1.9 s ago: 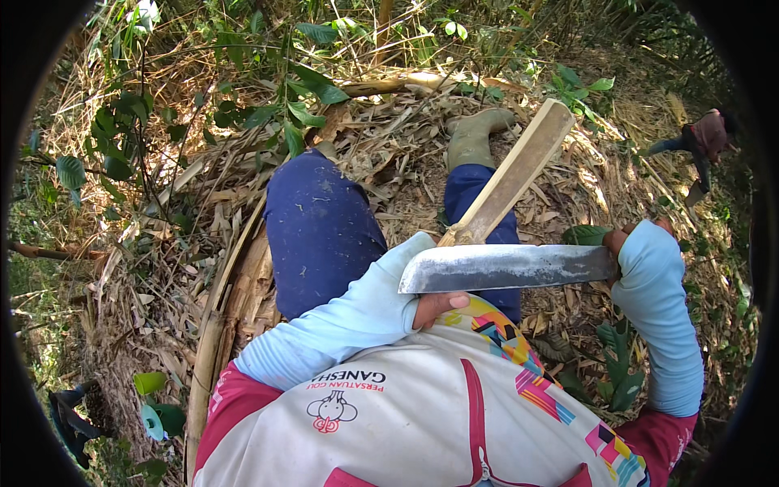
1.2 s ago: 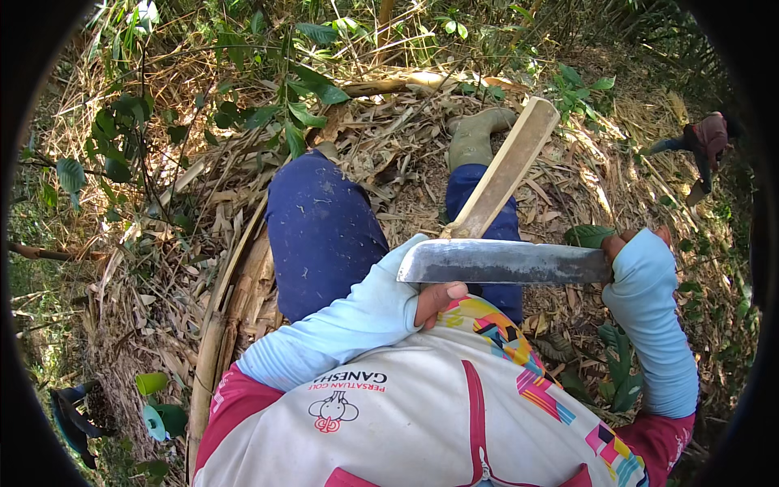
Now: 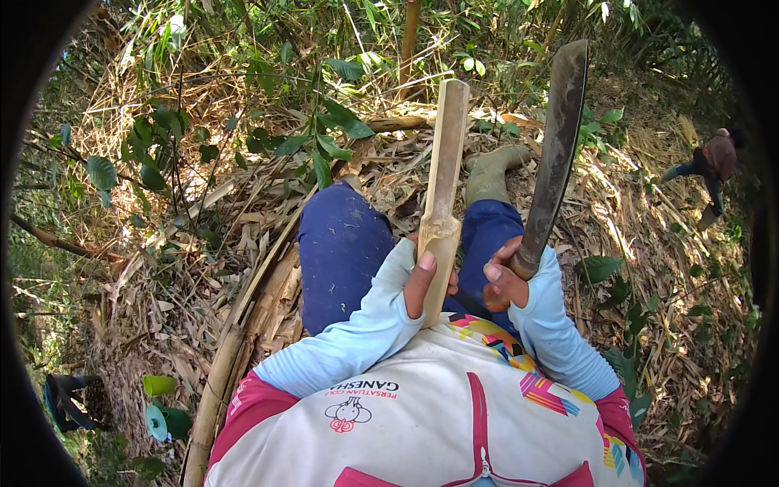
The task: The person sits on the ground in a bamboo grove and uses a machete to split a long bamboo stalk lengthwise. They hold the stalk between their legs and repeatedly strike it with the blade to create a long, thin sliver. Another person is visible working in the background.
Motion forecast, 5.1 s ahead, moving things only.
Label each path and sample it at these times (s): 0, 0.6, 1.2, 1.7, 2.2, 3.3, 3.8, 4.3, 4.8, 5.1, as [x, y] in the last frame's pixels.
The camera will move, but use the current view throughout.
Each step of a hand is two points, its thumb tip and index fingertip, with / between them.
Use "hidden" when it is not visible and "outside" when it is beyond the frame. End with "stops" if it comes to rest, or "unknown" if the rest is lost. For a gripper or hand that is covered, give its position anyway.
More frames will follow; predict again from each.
carved split bamboo piece: [439, 226] [423, 232] [414, 243] [412, 243] [412, 246] [407, 243] [406, 241] [415, 250] [414, 240] [405, 244]
steel machete: [555, 166] [474, 168] [444, 169] [426, 173] [424, 180] [423, 179] [419, 180] [433, 183] stops
left hand: [435, 251]/[443, 239] [424, 258]/[407, 218] [389, 243]/[389, 237] [394, 261]/[398, 251] [390, 273]/[397, 266] [313, 167]/[314, 169] [395, 186]/[394, 177] [438, 231]/[425, 192] [433, 241]/[428, 208] [425, 262]/[417, 227]
right hand: [486, 269]/[504, 257] [431, 288]/[452, 272] [429, 297]/[447, 279] [430, 299]/[443, 279] [428, 299]/[445, 282] [426, 296]/[441, 280] [425, 302]/[442, 278] [430, 312]/[447, 290] stops

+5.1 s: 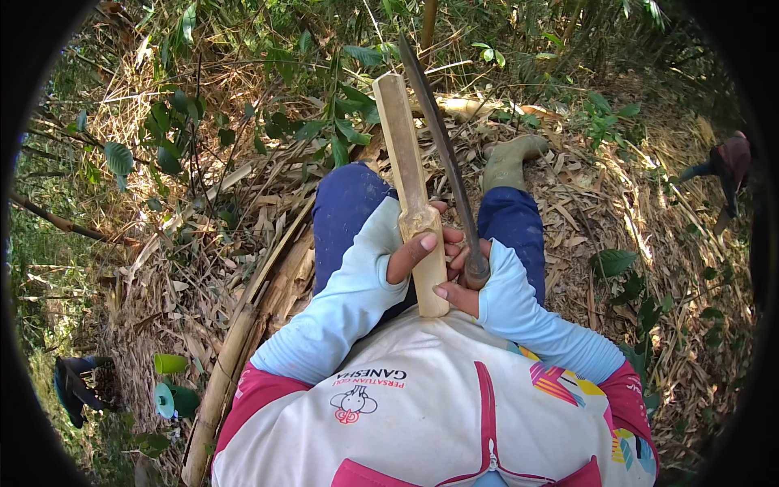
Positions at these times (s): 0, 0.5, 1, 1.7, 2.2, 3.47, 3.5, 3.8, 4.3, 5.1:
carved split bamboo piece: [419, 219] [416, 214] [407, 207] [390, 169] [416, 143] [463, 193] [462, 195] [456, 201] [459, 215] [482, 226]
steel machete: [450, 163] [447, 160] [446, 159] [495, 137] [538, 109] [589, 202] [586, 207] [573, 229] [581, 241] [616, 240]
left hand: [437, 235]/[431, 204] [441, 260]/[429, 212] [408, 238]/[428, 210] [380, 194]/[413, 176] [276, 161]/[260, 131] [484, 208]/[473, 163] [483, 210]/[470, 164] [478, 220]/[458, 159] [487, 243]/[465, 165] [514, 258]/[500, 181]
right hand: [439, 290]/[457, 263] [441, 290]/[456, 260] [441, 288]/[459, 264] [457, 258]/[474, 248] [497, 230]/[510, 218] [629, 255]/[640, 244] [631, 259]/[641, 246] [649, 265]/[647, 235] [671, 258]/[661, 225] [714, 236]/[702, 199]

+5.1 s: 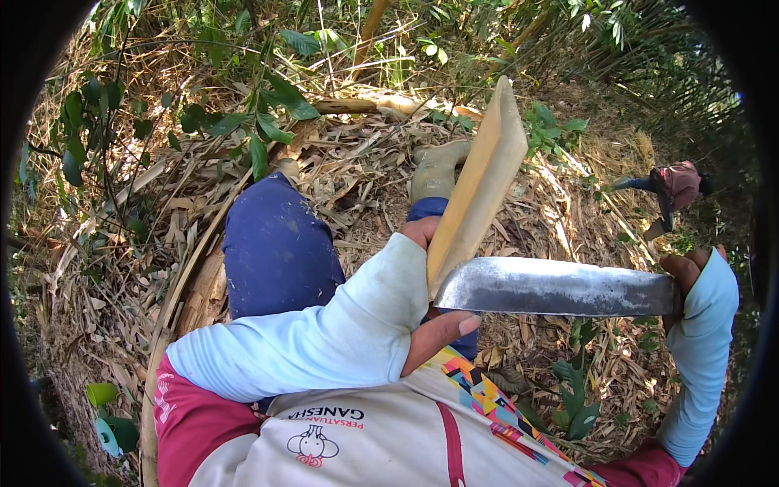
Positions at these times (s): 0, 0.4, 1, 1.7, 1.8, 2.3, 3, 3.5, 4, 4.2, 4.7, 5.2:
carved split bamboo piece: [435, 289] [443, 295] [444, 297] [448, 301] [447, 298] [452, 291] [437, 282] [438, 273] [430, 272] [432, 272] [430, 269] [423, 271]
steel machete: [575, 289] [588, 295] [591, 302] [592, 304] [591, 301] [591, 298] [576, 286] [574, 286] [570, 289] [570, 291] [566, 286] [558, 293]
left hand: [472, 327]/[460, 231] [482, 334]/[469, 236] [483, 351]/[462, 231] [485, 356]/[469, 242] [486, 352]/[468, 243] [483, 342]/[464, 246] [482, 308]/[456, 230] [485, 320]/[466, 213] [479, 321]/[454, 210] [480, 321]/[455, 211] [487, 321]/[454, 222] [475, 330]/[451, 220]
right hand: [677, 296]/[675, 265] [689, 305]/[685, 269] [692, 307]/[688, 275] [693, 312]/[688, 278] [693, 313]/[688, 278] [693, 314]/[689, 275] [667, 323]/[667, 283] [665, 323]/[664, 283] [656, 325]/[659, 287] [654, 322]/[659, 287] [656, 321]/[660, 287] [647, 331]/[646, 300]

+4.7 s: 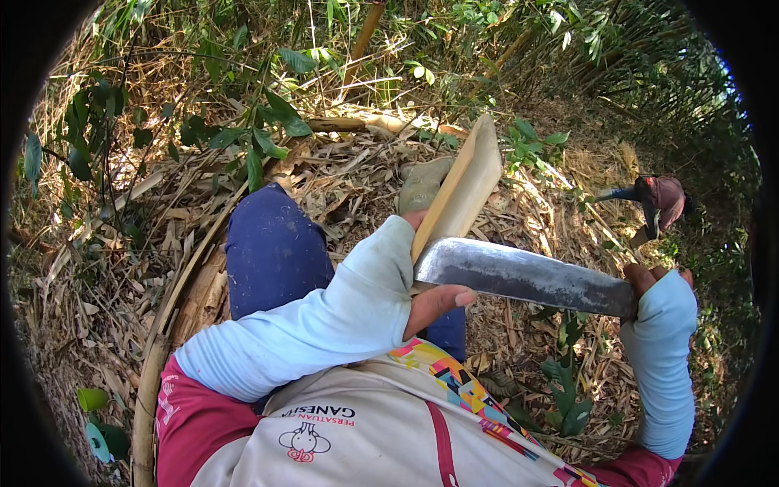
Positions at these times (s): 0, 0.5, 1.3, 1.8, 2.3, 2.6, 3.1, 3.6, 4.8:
carved split bamboo piece: [417, 259] [412, 261] [411, 267] stops
steel machete: [544, 279] [538, 287] [539, 278] [536, 285] [520, 299] [516, 302] [518, 300] [521, 296] [525, 285]
left hand: [470, 302]/[437, 220] [459, 311]/[435, 218] [465, 297]/[438, 228] [463, 304]/[434, 236] [451, 326]/[429, 222] [448, 330]/[433, 228] [444, 326]/[434, 228] [451, 321]/[431, 227] [453, 296]/[427, 237]
right hand: [634, 305]/[634, 272] [627, 315]/[622, 285] [631, 311]/[628, 277] [627, 319]/[623, 286] [605, 326]/[601, 297] [601, 327]/[596, 297] [599, 322]/[600, 293] [607, 322]/[604, 293] [612, 320]/[609, 291]

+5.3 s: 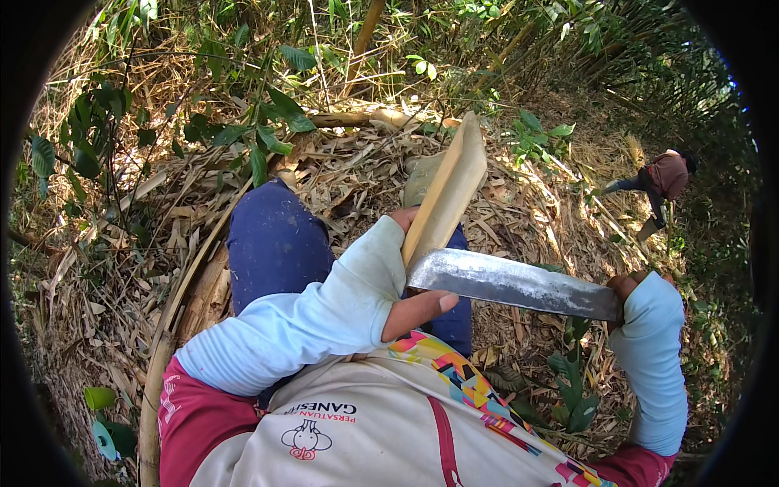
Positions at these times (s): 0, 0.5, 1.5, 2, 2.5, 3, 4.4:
steel machete: [532, 286] [538, 282] [535, 288] [539, 284] [540, 271] [539, 279] [540, 258]
left hand: [447, 301]/[429, 224] [454, 302]/[434, 217] [452, 314]/[431, 222] [453, 307]/[435, 219] [456, 285]/[430, 234] [447, 300]/[427, 214] [463, 272]/[431, 212]
right hand: [622, 315]/[618, 291] [630, 308]/[625, 283] [631, 309]/[624, 284] [633, 304]/[628, 284] [632, 304]/[631, 279] stops

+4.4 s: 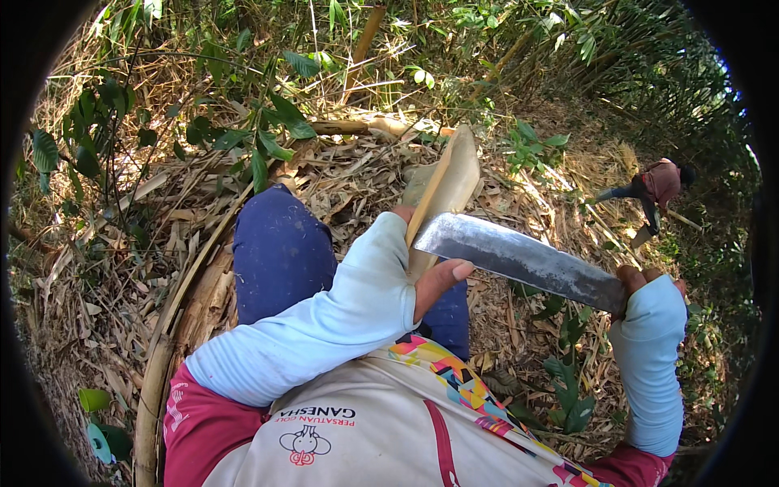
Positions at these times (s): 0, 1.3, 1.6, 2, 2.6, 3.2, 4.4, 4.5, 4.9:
carved split bamboo piece: [419, 263] [426, 269] [422, 265] [423, 271] [426, 270] [424, 245] [420, 268] [421, 268] [424, 251]
steel machete: [537, 263] [544, 271] [541, 268] [546, 276] [547, 274] [550, 252] [541, 277] [543, 275] [545, 256]
left hand: [467, 275]/[436, 218] [476, 285]/[439, 224] [481, 280]/[445, 221] [479, 296]/[444, 209] [479, 293]/[433, 215] [486, 257]/[449, 223] [466, 289]/[433, 212] [468, 285]/[433, 211] [480, 263]/[439, 214]
right hand: [629, 310]/[626, 279] [633, 312]/[631, 280] [631, 312]/[631, 281] [633, 314]/[631, 283] [635, 311]/[638, 278] [649, 302]/[648, 264] [633, 316]/[631, 280] [634, 315]/[633, 278] [642, 301]/[636, 263]

